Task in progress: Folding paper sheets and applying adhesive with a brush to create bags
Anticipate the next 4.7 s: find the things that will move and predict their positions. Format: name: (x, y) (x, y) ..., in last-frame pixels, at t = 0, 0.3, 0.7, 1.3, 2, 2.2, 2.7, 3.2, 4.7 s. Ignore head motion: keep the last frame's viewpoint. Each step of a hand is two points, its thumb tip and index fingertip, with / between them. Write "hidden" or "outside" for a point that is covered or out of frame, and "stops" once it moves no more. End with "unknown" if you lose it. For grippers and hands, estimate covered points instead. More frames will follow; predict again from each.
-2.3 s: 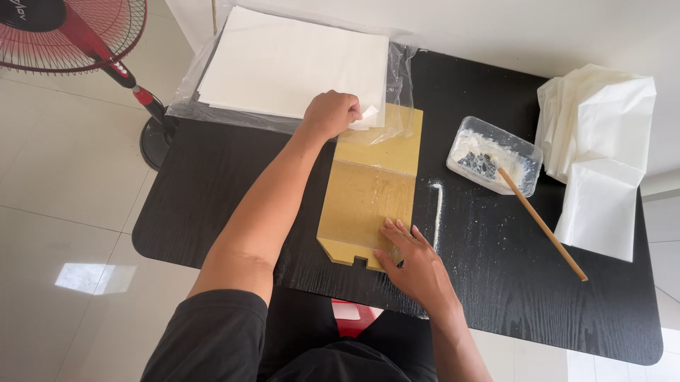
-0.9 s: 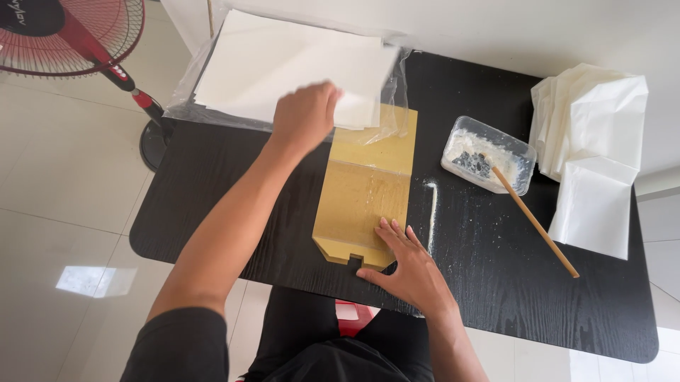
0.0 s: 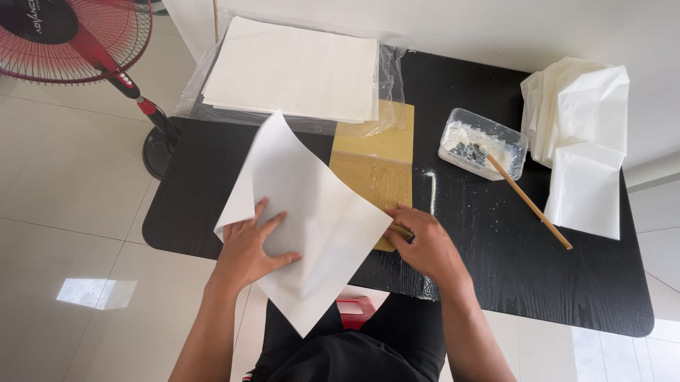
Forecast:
white paper sheet: (303, 223) (301, 230) (317, 227) (307, 213) (313, 214) stops
yellow cardboard template: (372, 175) (372, 172) (376, 157) (369, 181) stops
left hand: (302, 259)/(283, 217) (307, 264)/(287, 226) (311, 248)/(289, 209) (321, 237)/(299, 204) (333, 276)/(303, 201) stops
right hand: (384, 232)/(389, 235) (395, 210)/(397, 209) (408, 181)/(405, 175) (375, 239)/(380, 238) (379, 236)/(383, 238) (380, 237)/(384, 239) (383, 243)/(387, 245) stops

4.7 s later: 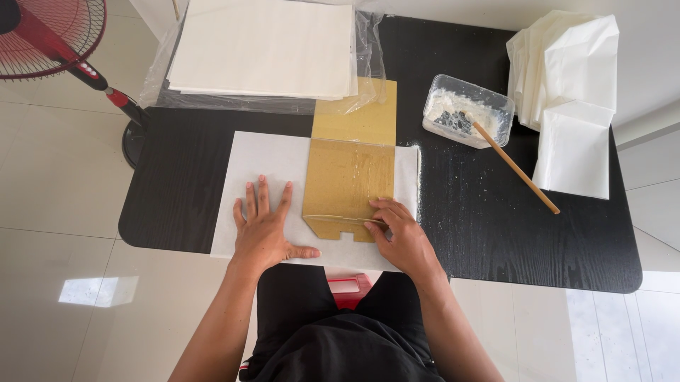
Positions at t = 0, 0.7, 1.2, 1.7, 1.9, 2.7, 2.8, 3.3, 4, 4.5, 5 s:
white paper sheet: (297, 199) (296, 200) (296, 199) (296, 200) (295, 200) (299, 202) (330, 211) (349, 210) stops
yellow cardboard template: (351, 161) (352, 161) (352, 160) (352, 161) (353, 161) (357, 162) (360, 162) (355, 132) stops
left hand: (323, 260)/(287, 186) (322, 260)/(288, 187) (321, 260)/(287, 187) (321, 268)/(286, 191) (301, 282)/(278, 202) (309, 209)/(285, 171) (330, 204)/(307, 169) (349, 197)/(339, 158) (354, 195)/(342, 160) (353, 195)/(343, 161) (344, 201)/(336, 167)
right hand: (368, 224)/(374, 224) (367, 227)/(374, 226) (367, 225)/(375, 227) (360, 231)/(375, 229) (358, 236)/(375, 230) (359, 242)/(375, 226) (372, 236)/(378, 225) (372, 232)/(385, 203) (373, 235)/(379, 208) (346, 182)/(356, 160) (351, 185)/(358, 158)

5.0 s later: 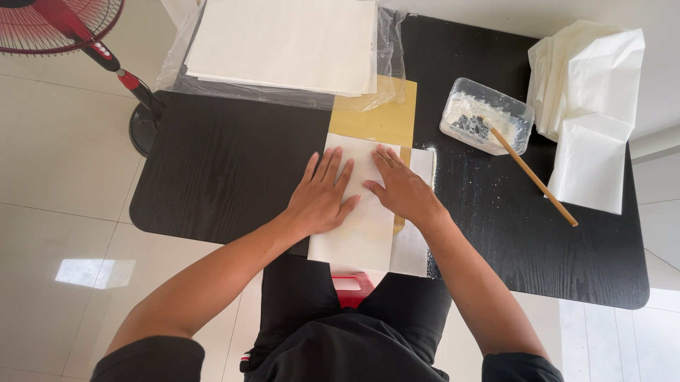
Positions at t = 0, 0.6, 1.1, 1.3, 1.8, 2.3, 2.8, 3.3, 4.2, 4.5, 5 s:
wooden glue brush: (530, 172) (530, 172) (530, 172) (530, 172) (530, 172) (530, 172) (530, 172) (554, 150) (606, 156) (599, 140) (630, 152)
clear plastic glue tub: (487, 117) (487, 117) (487, 117) (487, 117) (487, 117) (487, 117) (487, 117) (487, 117) (486, 132) (487, 129) (489, 124)
left hand: (358, 198)/(351, 163) (339, 261)/(328, 213) (362, 185)/(339, 144) (352, 198)/(338, 160) (320, 273)/(332, 228) (368, 215)/(356, 205) (374, 211)/(366, 200) (376, 202)/(381, 199) (389, 190)/(392, 192) (381, 203)/(387, 194) (372, 215)/(385, 199)
right hand: (366, 182)/(373, 155) (365, 182)/(374, 155) (365, 184)/(373, 156) (366, 183)/(373, 155) (368, 185)/(374, 155) (372, 188)/(375, 157) (477, 190)/(480, 186) (537, 143)/(528, 133) (582, 138)/(569, 148) (571, 129)/(557, 140) (612, 138)/(597, 146)

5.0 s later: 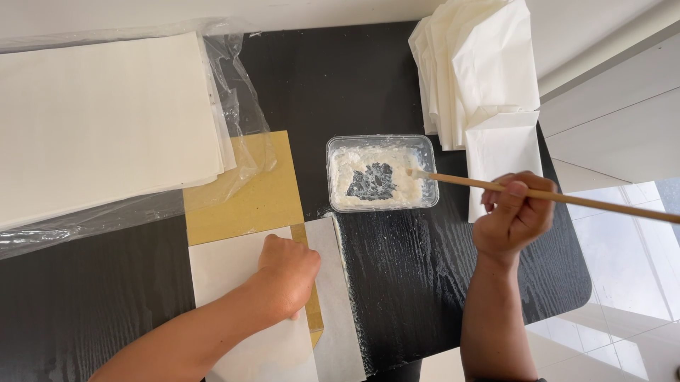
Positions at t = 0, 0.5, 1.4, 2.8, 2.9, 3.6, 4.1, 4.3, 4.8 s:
wooden glue brush: (544, 195) (508, 213) (507, 171) (532, 183) (519, 199) (502, 195) (521, 172) (526, 189) (478, 167)
clear plastic glue tub: (382, 173) (384, 173) (381, 173) (380, 174) (380, 174) (380, 174) (368, 169) (368, 169) (357, 167)
left hand: (286, 316)/(296, 288) (283, 288)/(302, 289) (290, 282)/(331, 212) (290, 306)/(322, 204) (288, 304)/(317, 205) (284, 278)/(288, 224) (283, 284)/(288, 214) (286, 282)/(291, 211) (287, 280)/(288, 212)
right hand: (521, 181)/(507, 186) (472, 189)/(471, 192) (499, 159)/(480, 165) (516, 169)/(500, 177) (486, 182)/(475, 191) (469, 181)/(460, 187) (516, 157)/(498, 165) (506, 170)/(485, 176) (473, 155)/(458, 162)

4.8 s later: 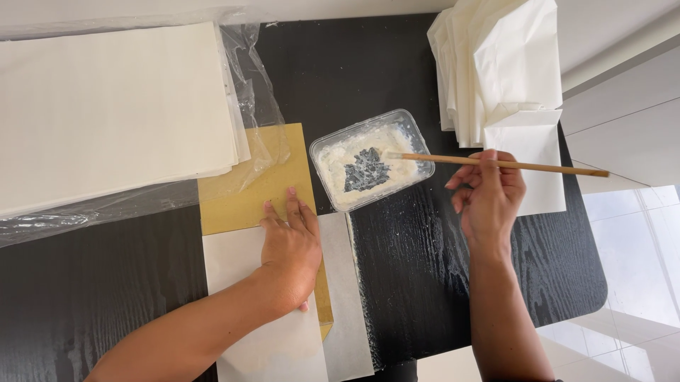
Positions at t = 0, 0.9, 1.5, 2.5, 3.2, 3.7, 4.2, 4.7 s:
wooden glue brush: (497, 163) (472, 164) (489, 162) (424, 303) (436, 304) (424, 297) (420, 282) (413, 276)
clear plastic glue tub: (372, 160) (365, 160) (359, 157) (354, 179) stops
left hand: (298, 271)/(301, 204) (295, 275)/(302, 206) (294, 301)/(300, 206) (311, 304)/(301, 235) (310, 300)/(297, 231) stops
right hand: (493, 151)/(477, 158) (464, 151)/(452, 161) (509, 153)/(494, 158) (401, 291)/(397, 284) (415, 288)/(409, 278) (405, 283)/(399, 274) (391, 269)/(387, 268) (384, 261)/(380, 262)

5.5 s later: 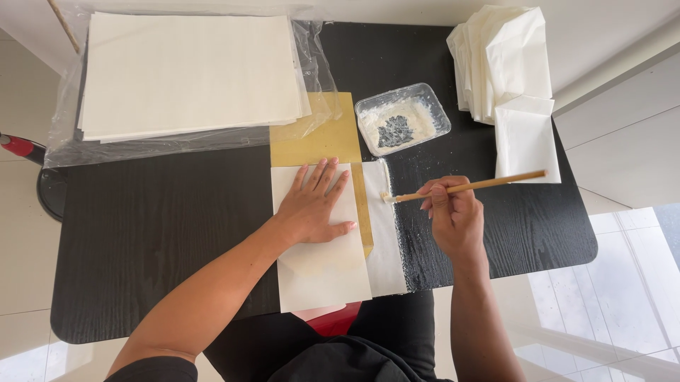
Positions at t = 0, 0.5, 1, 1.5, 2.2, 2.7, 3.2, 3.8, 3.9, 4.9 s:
wooden glue brush: (465, 187) (469, 206) (452, 194) (448, 189) (453, 184) (453, 184) (454, 188) (479, 208) (459, 205) (469, 215)
right hand: (440, 183)/(434, 190) (444, 188)/(444, 188) (426, 181)/(427, 183) (419, 178)/(419, 181) (422, 180)/(420, 185) (423, 178)/(420, 183) (423, 182)/(422, 186) (440, 191)/(438, 191) (426, 190)/(425, 191) (433, 214)/(432, 220)

